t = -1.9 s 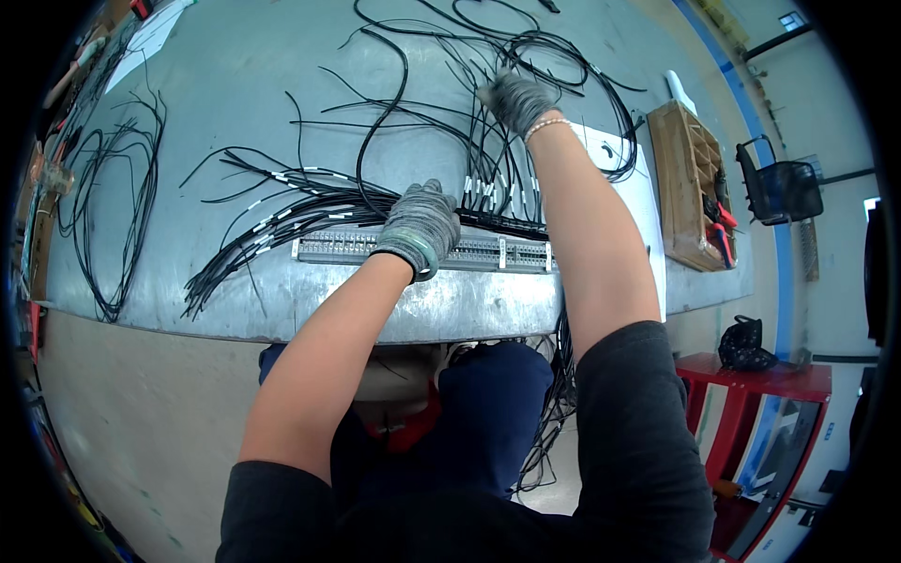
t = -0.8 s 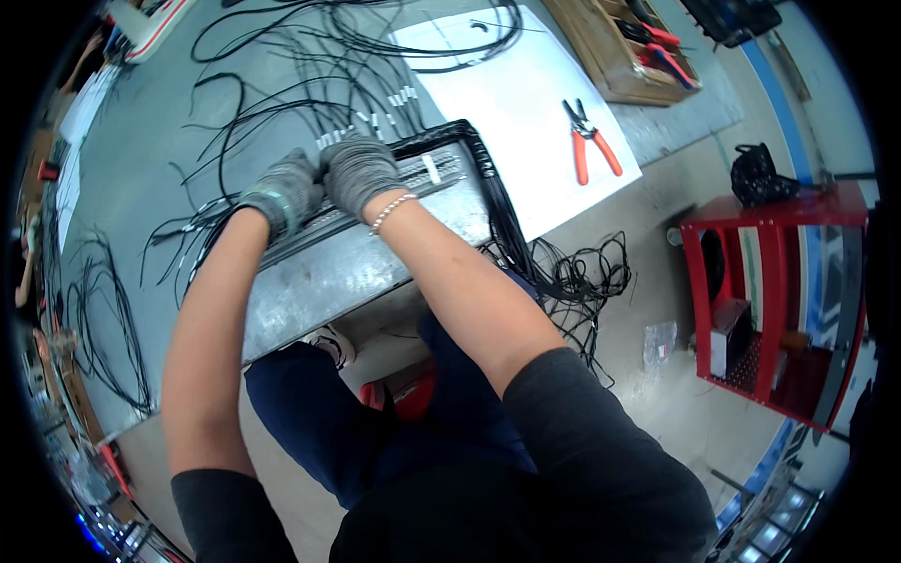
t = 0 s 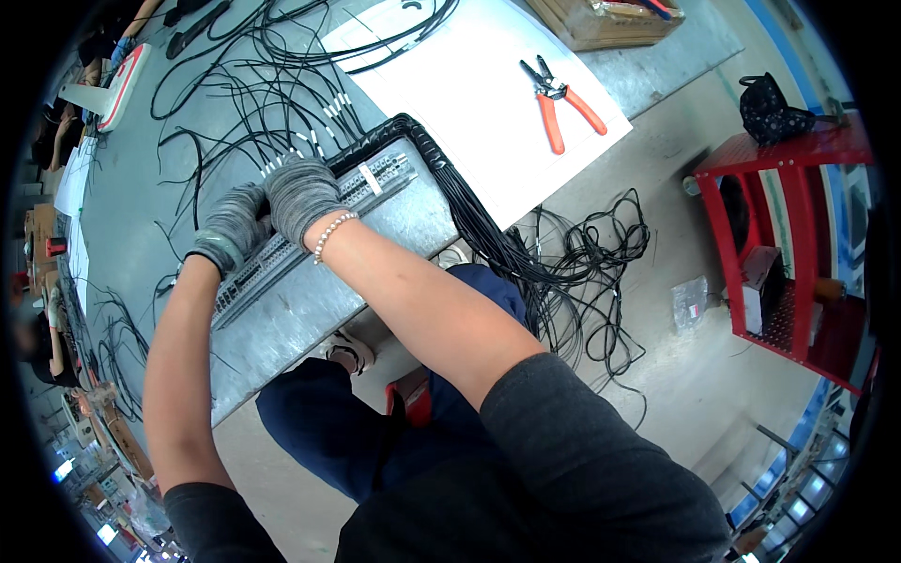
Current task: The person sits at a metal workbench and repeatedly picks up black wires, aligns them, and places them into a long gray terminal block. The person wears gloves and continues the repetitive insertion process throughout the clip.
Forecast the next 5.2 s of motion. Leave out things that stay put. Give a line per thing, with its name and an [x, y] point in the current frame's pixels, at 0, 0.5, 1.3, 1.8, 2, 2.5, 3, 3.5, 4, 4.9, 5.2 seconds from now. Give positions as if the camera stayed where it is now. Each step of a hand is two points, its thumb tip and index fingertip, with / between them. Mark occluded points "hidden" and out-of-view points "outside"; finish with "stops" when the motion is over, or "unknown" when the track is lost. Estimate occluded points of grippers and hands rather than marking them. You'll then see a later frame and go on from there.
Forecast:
black wire harness with white labels: [268, 205] [271, 195] [278, 189] [274, 185] [270, 189] [272, 195] [270, 197] [265, 199] [272, 201] [274, 207] [280, 215]
black spiral cable wrap: [198, 176] [189, 185] [225, 265] [157, 254] [156, 268] [200, 275] [232, 299] [244, 212] [269, 125] [165, 244] [165, 244]
left hand: [268, 217]/[271, 197] [259, 216]/[267, 199] [273, 211]/[268, 204] [261, 205]/[270, 182] [257, 206]/[267, 182] [252, 206]/[260, 196] [252, 176]/[250, 180] unknown
right hand: [275, 208]/[283, 193] [273, 204]/[276, 193] [285, 195]/[285, 173] [280, 192]/[278, 168] [277, 193]/[275, 171] [276, 201]/[276, 179] [274, 205]/[264, 178] [277, 198]/[275, 179] [276, 204]/[273, 178] [280, 211]/[283, 186] [312, 249]/[294, 191]

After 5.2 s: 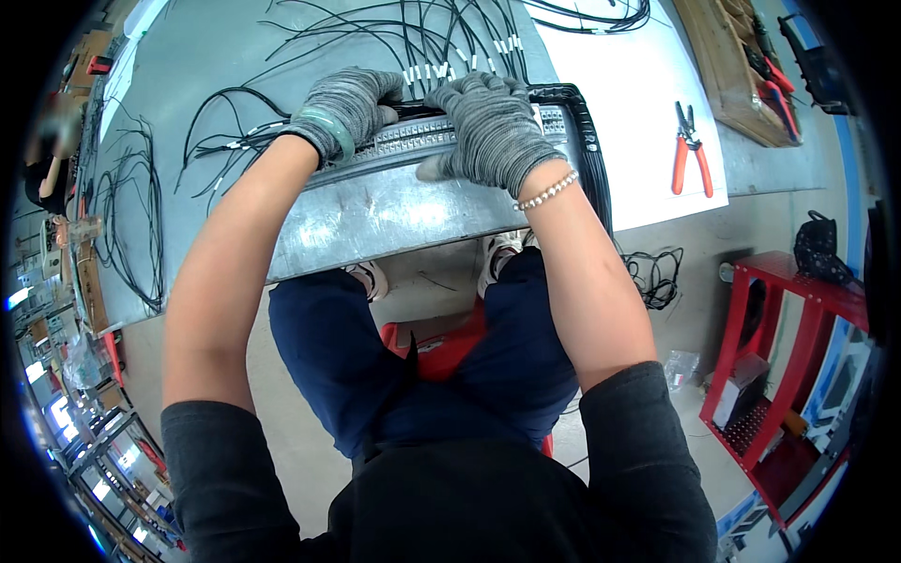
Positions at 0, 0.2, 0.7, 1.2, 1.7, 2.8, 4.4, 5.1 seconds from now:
black wire harness with white labels: [408, 108] [409, 108] [402, 110] [409, 114] [403, 111] [408, 118] [401, 118] [345, 123]
long gray terminal block: [422, 138] [424, 133] [409, 135] [407, 138] [407, 133] [394, 144] stops
left hand: [390, 113]/[392, 98] [392, 113]/[393, 99] [406, 163]/[395, 98] [403, 162]/[394, 112] [401, 160]/[389, 109] [410, 163]/[396, 114] [214, 152]/[214, 145] [152, 167]/[151, 160]
right hand: [430, 158]/[438, 93] [457, 158]/[451, 106] [463, 150]/[462, 101] [466, 153]/[469, 104] [553, 87]/[553, 73] [428, 106]/[436, 101] [433, 112]/[445, 105] [445, 110]/[450, 104]

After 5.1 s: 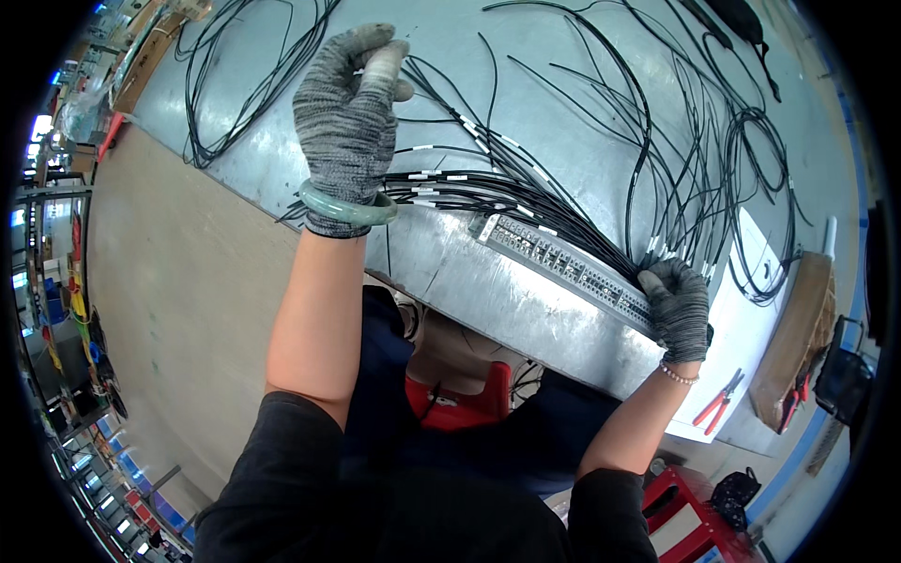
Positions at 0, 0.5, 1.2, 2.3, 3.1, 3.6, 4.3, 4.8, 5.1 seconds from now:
black wire harness with white labels: [626, 267] [567, 226] [577, 230] [559, 224] [528, 215] [553, 218] [574, 223] [578, 227] [560, 212]
left hand: [397, 51]/[393, 37] [446, 67]/[444, 38] [490, 88]/[488, 77] [363, 34]/[373, 26] [425, 146]/[424, 133] [446, 231]/[449, 202] [468, 220]/[465, 173] [437, 197]/[427, 185] [404, 125]/[403, 108]
right hand: [643, 277]/[648, 276] [576, 176]/[581, 171] [552, 183]/[555, 184] [558, 167]/[563, 164] [479, 225]/[493, 190] [531, 149]/[542, 158] [567, 184]/[584, 160] [557, 186]/[568, 184] [524, 123]/[541, 114]

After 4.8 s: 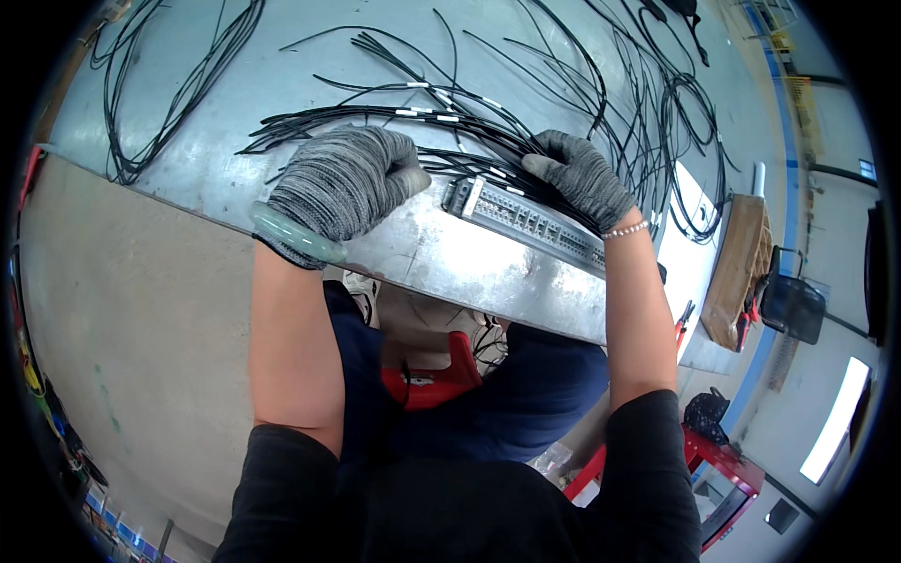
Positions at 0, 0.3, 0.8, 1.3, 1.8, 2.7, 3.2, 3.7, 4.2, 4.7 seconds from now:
black wire harness with white labels: [552, 194] [535, 181] [533, 176] [520, 174] [534, 180] [538, 182] [537, 182] [535, 182] [537, 181] [525, 178]
left hand: [418, 177]/[400, 166] [377, 103]/[371, 86] [392, 110]/[393, 100] [413, 108]/[404, 102] [460, 69]/[446, 60] [473, 56]/[461, 65] [475, 55]/[463, 65] [475, 56]/[464, 65] [450, 64]/[449, 64] [380, 122]/[381, 108]
right hand: [524, 157]/[529, 154] [490, 98]/[501, 89] [492, 88]/[498, 94] [456, 106]/[465, 100] [485, 89]/[490, 94] [482, 113]/[498, 111] [492, 108]/[495, 109] [487, 87]/[492, 93] [494, 105]/[502, 99] [498, 96]/[505, 68]

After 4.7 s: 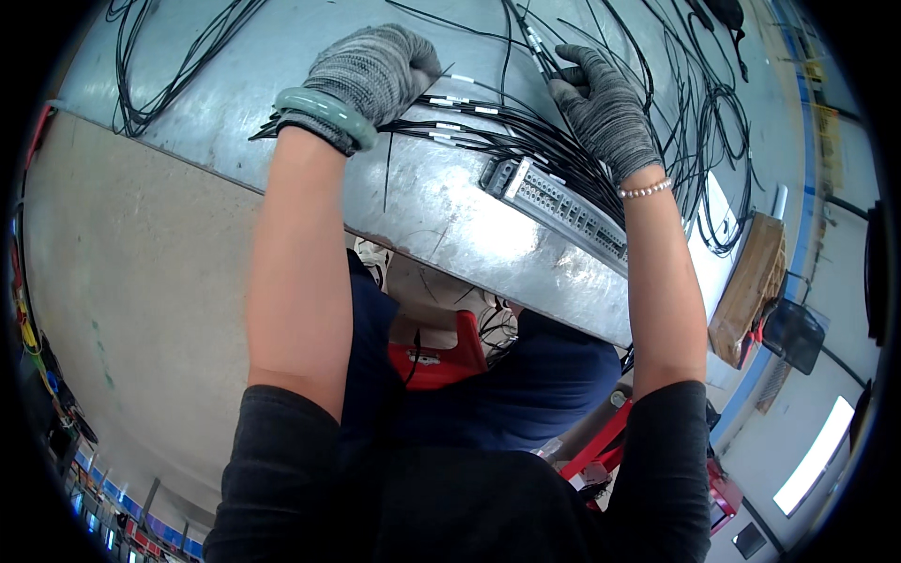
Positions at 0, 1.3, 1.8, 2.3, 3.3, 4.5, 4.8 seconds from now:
black wire harness with white labels: [570, 166] [552, 152] [580, 168] [584, 163] stops
left hand: [423, 86]/[425, 72] [439, 49]/[429, 30] [477, 74]/[452, 65] [489, 30]/[496, 36] [496, 32]/[496, 41] [512, 41]/[514, 46] [507, 23]/[509, 36]
right hand: [550, 77]/[560, 49] [492, 114]/[499, 96] [531, 72]/[537, 66] [552, 87]/[565, 73] [560, 56]/[562, 52] [566, 51]/[568, 49] [565, 60]/[567, 54]

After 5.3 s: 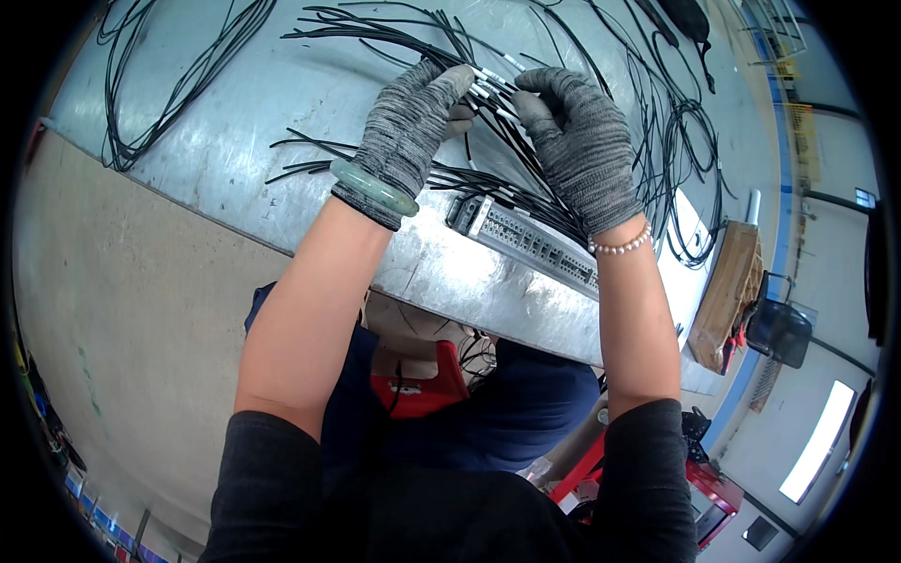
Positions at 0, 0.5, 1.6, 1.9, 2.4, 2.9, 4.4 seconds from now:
black wire harness with white labels: [552, 201] [555, 200] [552, 199] [549, 198] [551, 201] [529, 201] [548, 203]
left hand: [466, 71]/[470, 79] [475, 73]/[479, 81] [463, 70]/[471, 80] [462, 69]/[470, 80] [461, 92]/[438, 97] [394, 101]/[396, 94] [444, 54]/[441, 60]
right hand: [518, 96]/[525, 90] [508, 86]/[514, 86] [497, 87]/[502, 86] [493, 92]/[501, 88] [525, 109]/[523, 96] [441, 160]/[444, 151] [539, 83]/[538, 81]

